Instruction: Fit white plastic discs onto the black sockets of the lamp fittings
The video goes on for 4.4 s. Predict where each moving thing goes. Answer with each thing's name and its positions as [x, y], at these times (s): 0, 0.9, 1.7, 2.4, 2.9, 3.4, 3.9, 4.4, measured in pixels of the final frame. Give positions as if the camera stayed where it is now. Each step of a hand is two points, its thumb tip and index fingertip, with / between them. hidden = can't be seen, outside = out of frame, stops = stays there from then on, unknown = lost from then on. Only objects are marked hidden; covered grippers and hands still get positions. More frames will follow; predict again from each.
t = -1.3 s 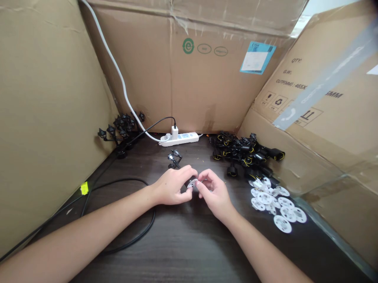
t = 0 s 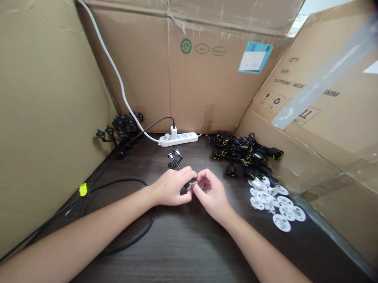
left hand: [187, 189]/[194, 183] [192, 185]/[195, 180] [193, 186]/[199, 176] [193, 186]/[197, 177] [191, 188]/[197, 180] stops
right hand: [195, 185]/[198, 184] [192, 180]/[198, 181] [192, 178]/[197, 181] [192, 181]/[199, 180] [192, 181]/[198, 183] [193, 183]/[198, 183] [193, 181]/[198, 183] [190, 183]/[193, 190]

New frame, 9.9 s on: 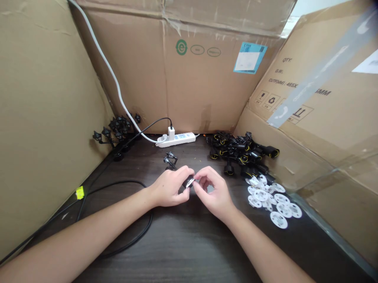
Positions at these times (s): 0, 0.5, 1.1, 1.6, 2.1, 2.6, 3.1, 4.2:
left hand: [185, 188]/[192, 180] [186, 188]/[192, 180] [187, 188]/[192, 179] [191, 187]/[193, 178] [186, 187]/[191, 178] [184, 187]/[190, 175] [184, 185]/[190, 174] [184, 183]/[188, 172]
right hand: [195, 183]/[195, 182] [194, 181]/[197, 184] [194, 178]/[198, 184] [192, 179]/[198, 181] [195, 174]/[198, 179] [193, 178]/[197, 181] [192, 181]/[198, 181] [195, 183]/[200, 182]

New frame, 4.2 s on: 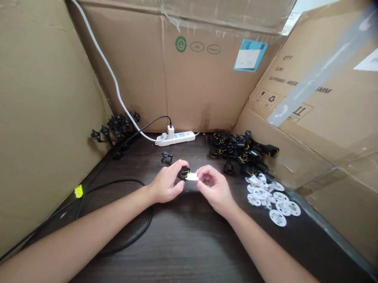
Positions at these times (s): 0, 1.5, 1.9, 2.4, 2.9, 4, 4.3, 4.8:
left hand: [183, 182]/[187, 171] [185, 182]/[187, 171] [185, 183]/[189, 173] [185, 182]/[190, 176] [187, 183]/[190, 176] [190, 185]/[194, 178] stops

